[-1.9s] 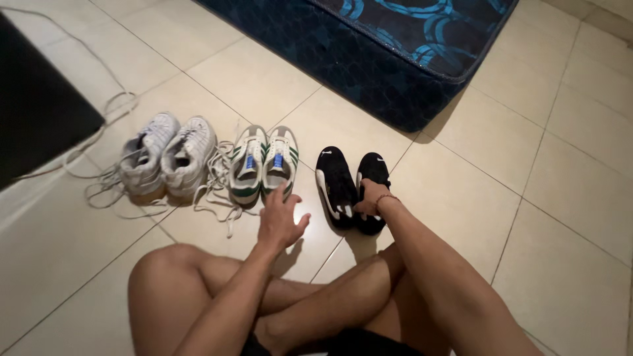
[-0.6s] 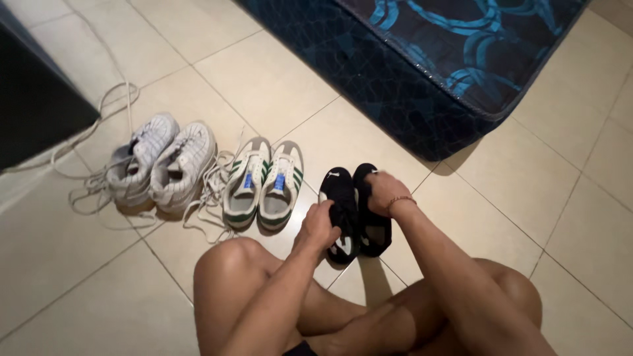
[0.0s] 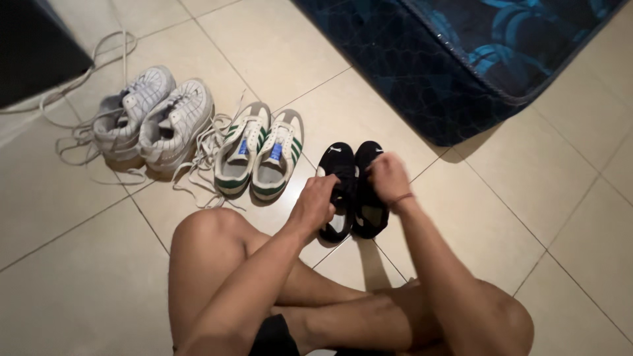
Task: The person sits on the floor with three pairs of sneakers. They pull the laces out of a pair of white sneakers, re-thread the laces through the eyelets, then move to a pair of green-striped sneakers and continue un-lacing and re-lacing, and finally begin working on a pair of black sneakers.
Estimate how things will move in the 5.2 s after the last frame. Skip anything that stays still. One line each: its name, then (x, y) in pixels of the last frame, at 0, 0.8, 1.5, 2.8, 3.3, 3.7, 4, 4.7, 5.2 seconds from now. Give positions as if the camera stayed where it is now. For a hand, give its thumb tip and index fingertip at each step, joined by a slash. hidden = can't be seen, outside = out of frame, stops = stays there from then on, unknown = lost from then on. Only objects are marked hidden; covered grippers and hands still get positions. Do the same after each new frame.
black sneaker with white stripe: (336, 193) (338, 205) (338, 210) (339, 198) stops
black sneaker with white stripe: (370, 191) (397, 192) stops
black shoelace: (341, 179) (340, 194) (319, 197) (344, 196) (346, 189) (343, 188) (354, 183) (354, 185) (348, 183)
left hand: (326, 204)/(335, 183) (335, 215)/(336, 206) (286, 168)/(267, 163) (330, 210)/(329, 194) (327, 207)/(329, 194) (326, 203)/(329, 196) stops
right hand: (376, 157)/(375, 161) (342, 216)/(346, 202) (389, 204)/(402, 188) (340, 199)/(343, 194) (354, 188)/(354, 185) (345, 189)/(339, 187) (370, 167)/(368, 164) (378, 156)/(377, 149) (355, 171)/(355, 173)

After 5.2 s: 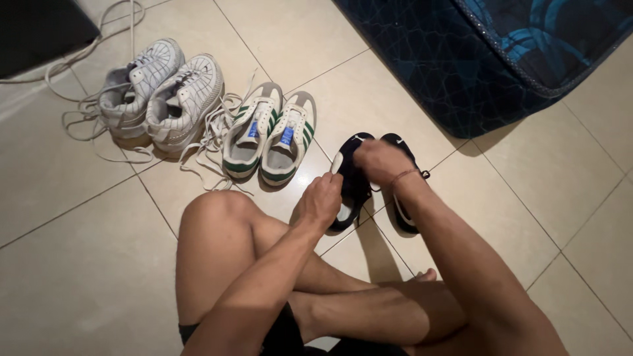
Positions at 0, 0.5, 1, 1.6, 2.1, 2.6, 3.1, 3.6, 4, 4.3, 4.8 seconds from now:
black shoelace: (358, 170) (343, 180) (341, 179) (347, 177) (354, 178) (359, 173) (361, 203) (352, 185) (347, 178) (351, 172) (350, 170)
left hand: (332, 188)/(337, 185) (337, 195)/(336, 181) (353, 194)/(350, 188) (351, 204)/(346, 186) (347, 207)/(346, 184) (345, 208)/(347, 184) (338, 191)/(336, 167) (349, 217)/(343, 216) (334, 188)/(337, 180) stops
right hand: (367, 158)/(366, 160) (380, 145)/(373, 142) (360, 183)/(363, 187) (355, 186)/(360, 185) (367, 175)/(365, 180) (405, 168)/(392, 176) (379, 211)/(377, 212) (364, 178)/(363, 173) (351, 176)/(349, 174) (361, 167)/(355, 159) (359, 166)/(352, 161)

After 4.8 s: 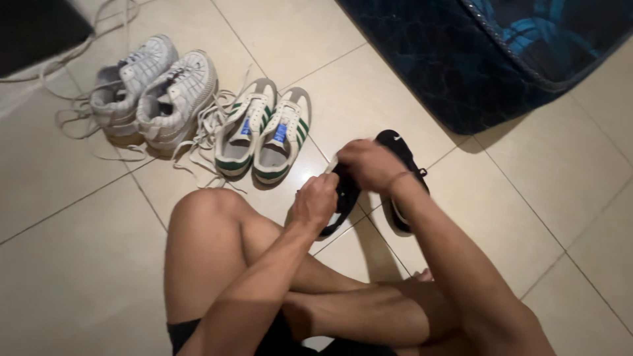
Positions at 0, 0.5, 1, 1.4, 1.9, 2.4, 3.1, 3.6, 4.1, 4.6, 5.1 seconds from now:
black shoelace: (348, 169) (364, 157) (352, 178) (358, 167) (350, 183) (356, 177) (371, 176) (357, 164) (347, 169) (347, 171) (363, 200)
left hand: (330, 187)/(334, 184) (333, 190)/(335, 181) (343, 199)/(341, 187) (352, 207)/(343, 192) (342, 202)/(344, 197) (341, 206)/(346, 198) (338, 204)/(345, 196) (348, 207)/(346, 192) (337, 182)/(339, 168) (338, 189)/(330, 172) (302, 205)/(285, 183)
right hand: (357, 165)/(349, 160) (391, 149)/(399, 143) (352, 191)/(358, 192) (367, 176)/(371, 175) (353, 195)/(356, 191) (367, 181)/(373, 189) (397, 170)/(383, 180) (418, 150)/(404, 132) (344, 184)/(350, 179) (356, 177)/(359, 178) (419, 240)/(427, 228)

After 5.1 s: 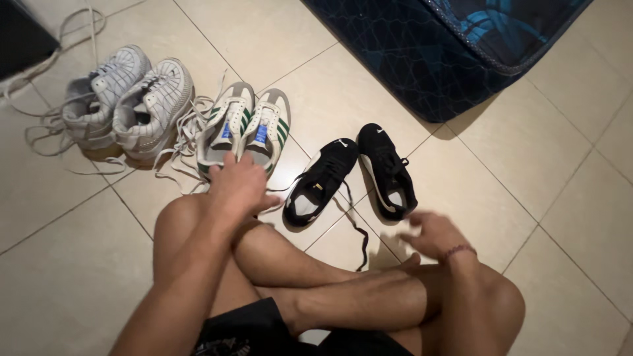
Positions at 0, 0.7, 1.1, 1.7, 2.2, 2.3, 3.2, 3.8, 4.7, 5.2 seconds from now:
black shoelace: (341, 193) (336, 192) (332, 190) (333, 192) (335, 192) (338, 188) (336, 186) (337, 188) (339, 188) (373, 163)
left hand: (284, 202)/(265, 182) (311, 181)/(311, 165) (313, 182)/(312, 167) (312, 181)/(316, 166) (312, 185)/(315, 167) (312, 183)/(315, 166) (314, 186)/(313, 168) (320, 180)/(321, 182) (324, 203)/(326, 191) (324, 207)/(327, 188)
right hand: (397, 227)/(404, 216) (326, 166)/(326, 165) (328, 164)/(328, 161) (332, 168)/(324, 168) (338, 163)/(329, 162) (352, 153)/(346, 150) (349, 147)/(339, 133) (351, 165)/(356, 165) (338, 179)/(346, 183) (411, 142)/(426, 151)

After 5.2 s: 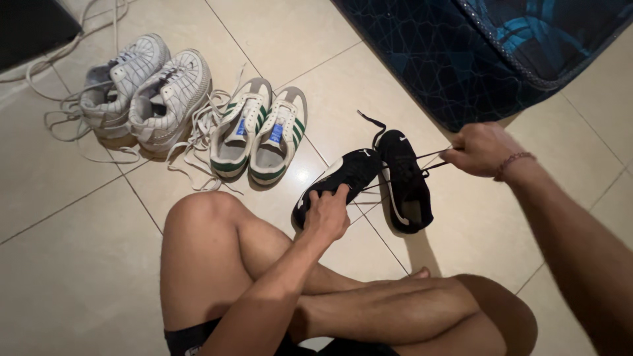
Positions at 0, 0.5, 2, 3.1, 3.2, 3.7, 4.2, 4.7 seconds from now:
black shoelace: (398, 172) (353, 216) (350, 191) (353, 196) (351, 198) (354, 196) (343, 220) (352, 182)
left hand: (340, 213)/(345, 194) (345, 205)/(341, 182) (328, 175)/(332, 167) (327, 179)/(332, 173) (327, 180)/(332, 173) (328, 179)/(333, 171) (339, 182)/(350, 169) (341, 195)/(343, 183)
right hand: (440, 153)/(456, 163) (363, 258)/(362, 277) (366, 147)/(362, 142) (389, 130)/(381, 123) (370, 142)/(359, 135) (433, 100)/(444, 94) (346, 205)/(348, 206) (350, 175)/(355, 178)

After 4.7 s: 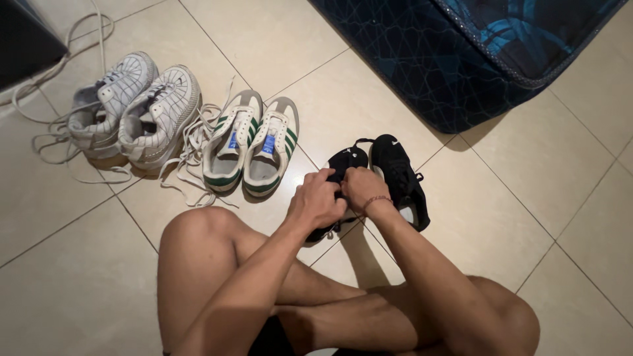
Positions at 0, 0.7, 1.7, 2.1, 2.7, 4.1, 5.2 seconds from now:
black shoelace: (346, 188) (360, 192) (349, 186) (394, 169) (391, 168) (325, 233) (350, 184)
right hand: (344, 181)/(349, 184) (362, 197)/(369, 202) (354, 198)/(353, 197) (441, 153)/(444, 148) (417, 154)/(414, 149) (314, 315)/(293, 287) (341, 172)/(333, 166)

